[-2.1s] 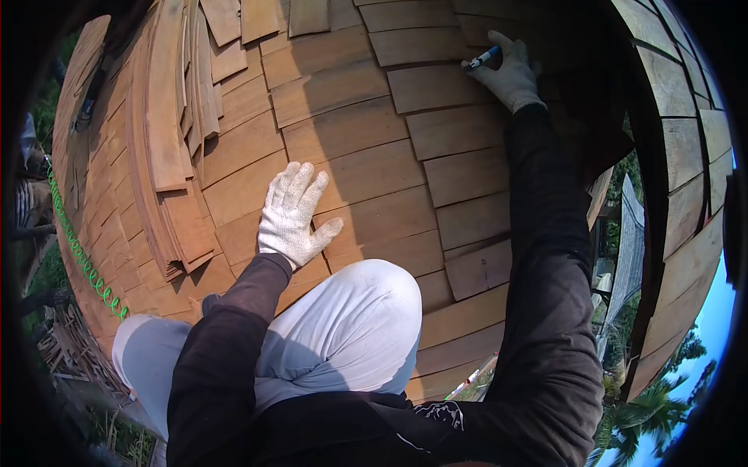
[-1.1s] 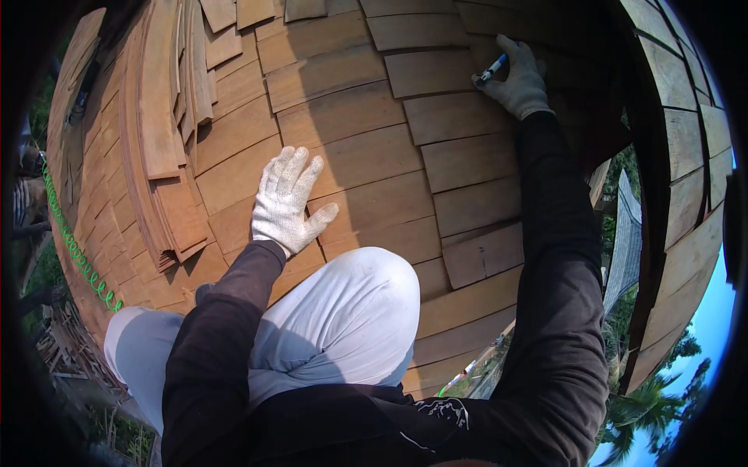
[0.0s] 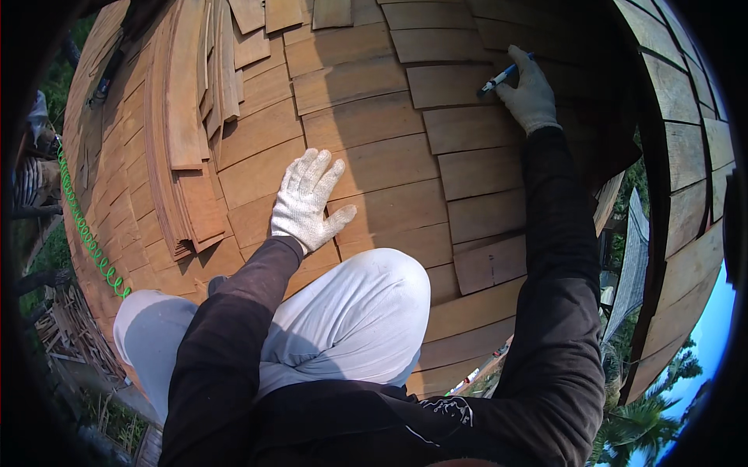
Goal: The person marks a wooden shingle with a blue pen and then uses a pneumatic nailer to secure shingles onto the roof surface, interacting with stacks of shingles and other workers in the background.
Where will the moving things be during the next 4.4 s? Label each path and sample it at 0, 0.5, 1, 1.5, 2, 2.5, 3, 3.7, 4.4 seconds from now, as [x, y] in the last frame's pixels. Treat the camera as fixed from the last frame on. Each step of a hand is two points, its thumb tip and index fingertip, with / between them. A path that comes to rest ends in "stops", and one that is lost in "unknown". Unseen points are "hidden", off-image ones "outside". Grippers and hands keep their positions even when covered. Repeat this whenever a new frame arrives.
blue pen: [503, 76] [502, 79] [492, 65] [491, 59] [497, 58] [494, 58] [490, 60] [487, 49] [516, 86]
right hand: [497, 81]/[510, 48] [501, 90]/[517, 56] [490, 73]/[512, 47] [486, 69]/[512, 42] [489, 69]/[512, 39] [489, 67]/[514, 42] [485, 67]/[515, 45] [481, 56]/[515, 42] [503, 94]/[529, 62]

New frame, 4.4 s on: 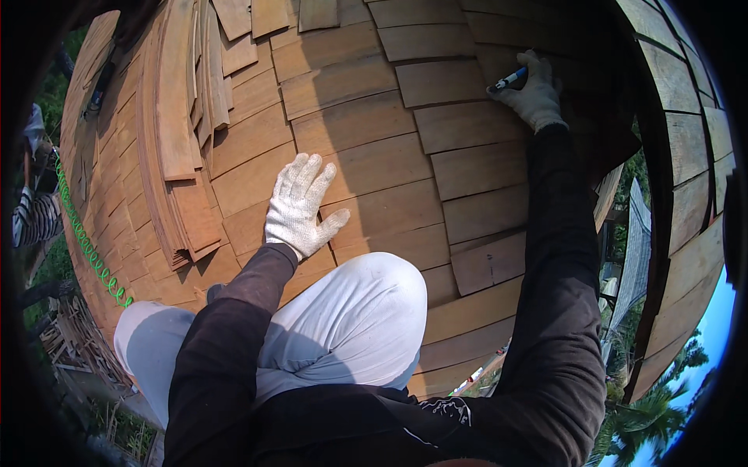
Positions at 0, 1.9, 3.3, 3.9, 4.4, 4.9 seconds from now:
blue pen: [510, 79] [498, 71] [458, 74] [321, 232] [344, 251] [270, 165]
pneumatic nailer with green hose: [479, 371] [479, 371] [479, 371] [479, 371] [479, 371] [483, 355]
left hand: [340, 211]/[329, 166] [342, 211]/[328, 167] [342, 207]/[331, 160] [349, 209]/[349, 196] [332, 238]/[336, 207] [283, 172]/[284, 149]
right hand: [496, 88]/[522, 55] [488, 77]/[516, 51] [467, 77]/[486, 46] [340, 216]/[328, 179] [383, 273]/[420, 212] [481, 352]/[483, 360]

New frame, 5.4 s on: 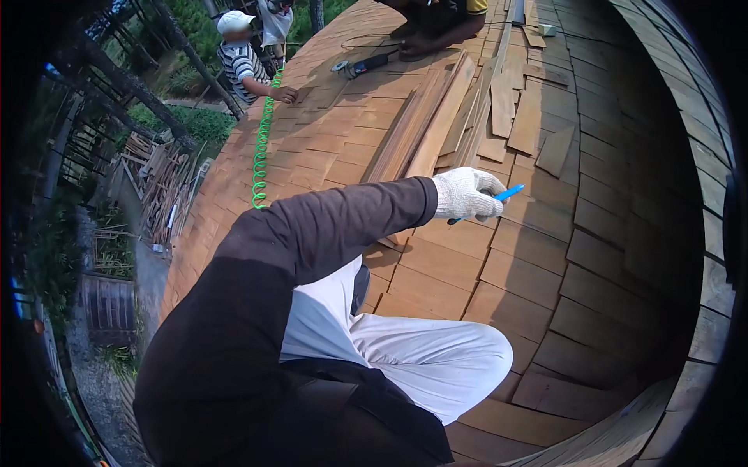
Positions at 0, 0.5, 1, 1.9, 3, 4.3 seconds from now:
blue pen: [491, 201] [495, 183] [494, 201] [469, 196] [474, 200] [471, 234]
pneumatic nailer with green hose: outside [551, 437] [632, 362] [671, 305] [676, 288] [533, 230]
left hand: [499, 210]/[498, 202] [501, 193]/[496, 192] [496, 215]/[492, 208] [471, 207]/[470, 200] [472, 209]/[471, 200] [484, 263]/[479, 236]
right hand: [508, 446]/[515, 447] [574, 392]/[587, 385] [623, 373]/[623, 375] [673, 298]/[669, 306] [674, 280]/[670, 288] [531, 226]/[528, 227]

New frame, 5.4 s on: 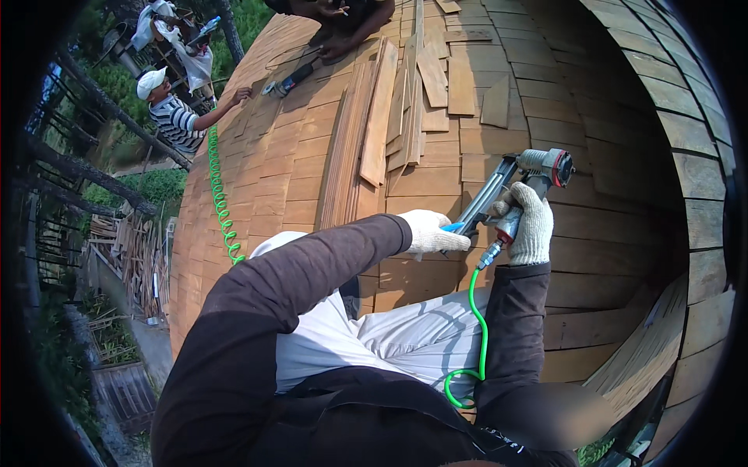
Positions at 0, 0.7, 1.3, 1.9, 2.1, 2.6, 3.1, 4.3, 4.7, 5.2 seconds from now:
blue pen: [446, 230] [451, 272] [458, 258] [444, 218] [425, 190] [372, 143] [375, 181] hidden hidden hidden
pneumatic nailer with green hose: [518, 194] [421, 195] [485, 184] [475, 186] [465, 180] [489, 191] [477, 190] [487, 185] [451, 166] [350, 144]
left hand: [469, 246]/[448, 243] [444, 285]/[441, 285] [454, 277]/[437, 279] [443, 230]/[427, 227] [433, 201]/[418, 202] [390, 130]/[391, 125] [382, 179]/[381, 182] [457, 201]/[453, 208] [431, 172]/[441, 179] [404, 133]/[401, 145]
right hand: [517, 185]/[516, 187] [411, 207]/[416, 215] [480, 173]/[477, 182] [472, 175]/[472, 181] [464, 175]/[461, 180] [491, 173]/[487, 176] [475, 174]/[472, 180] [495, 169]/[489, 175] [454, 179]/[455, 179] [521, 226]/[544, 209]

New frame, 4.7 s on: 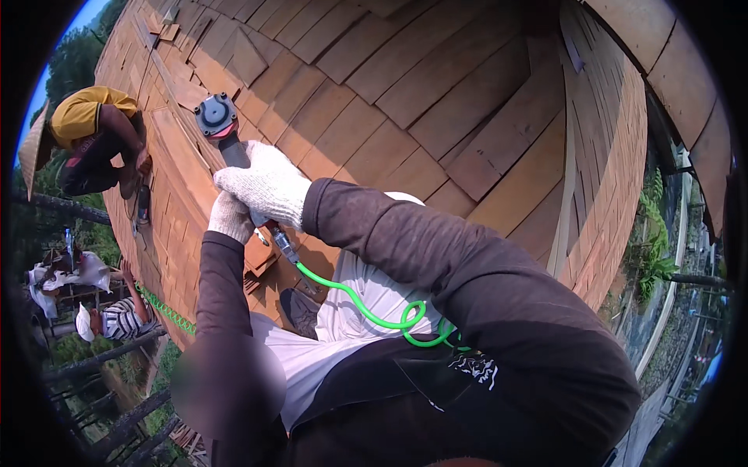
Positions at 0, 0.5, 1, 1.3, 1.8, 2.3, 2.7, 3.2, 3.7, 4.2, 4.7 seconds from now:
pneumatic nailer with green hose: [234, 158] [166, 234] [210, 231] [166, 259] [167, 301] [171, 391] [204, 356] [191, 270] [190, 304] [210, 317] [208, 366]
left hand: [237, 173]/[254, 166] [183, 183]/[191, 191] [197, 180]/[206, 186] [160, 210]/[168, 212] [132, 273]/[137, 270] [137, 355]/[140, 350] [164, 364]/[164, 358] [170, 283]/[164, 277] [157, 315]/[153, 305] [171, 323]/[171, 320] [187, 338]/[184, 340]
right hand: [223, 178]/[238, 168] [331, 129]/[339, 91] [453, 154]/[438, 112] [451, 154]/[433, 114] [445, 153]/[431, 112] [441, 151]/[428, 111] [438, 148]/[427, 109] [428, 152]/[428, 100] [428, 152]/[421, 103] [438, 143]/[427, 100] [429, 161]/[423, 111]

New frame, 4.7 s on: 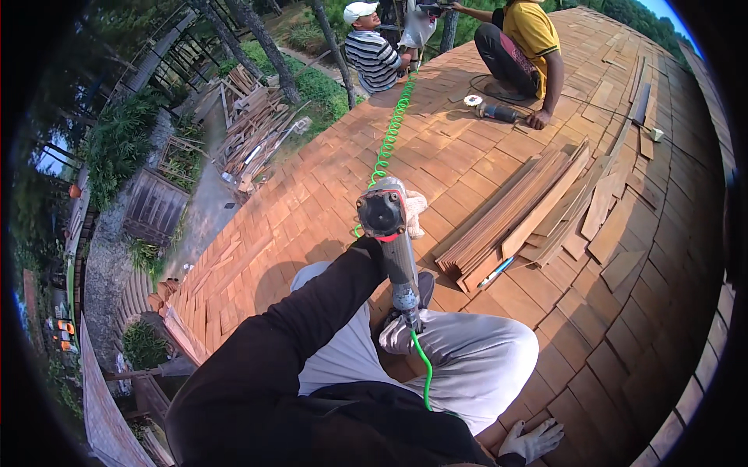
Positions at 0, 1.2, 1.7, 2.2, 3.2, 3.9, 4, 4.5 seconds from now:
pneumatic nailer with green hose: [392, 239] [459, 262] [453, 281] [462, 287] [484, 277] [536, 285] [537, 283] [548, 283]
left hand: [422, 226]/[415, 213] [453, 217]/[459, 209] [443, 256]/[442, 236] [432, 363]/[430, 345] [454, 293]/[451, 271] [431, 148]/[434, 152] [430, 140]/[434, 147] [476, 119]/[473, 125]
right hand: [524, 420]/[557, 417] [554, 354]/[583, 325] [435, 317]/[440, 288] [466, 281]/[466, 282] [484, 285]/[485, 280] [534, 284]/[534, 285] [534, 285]/[534, 286] [542, 285]/[541, 286]

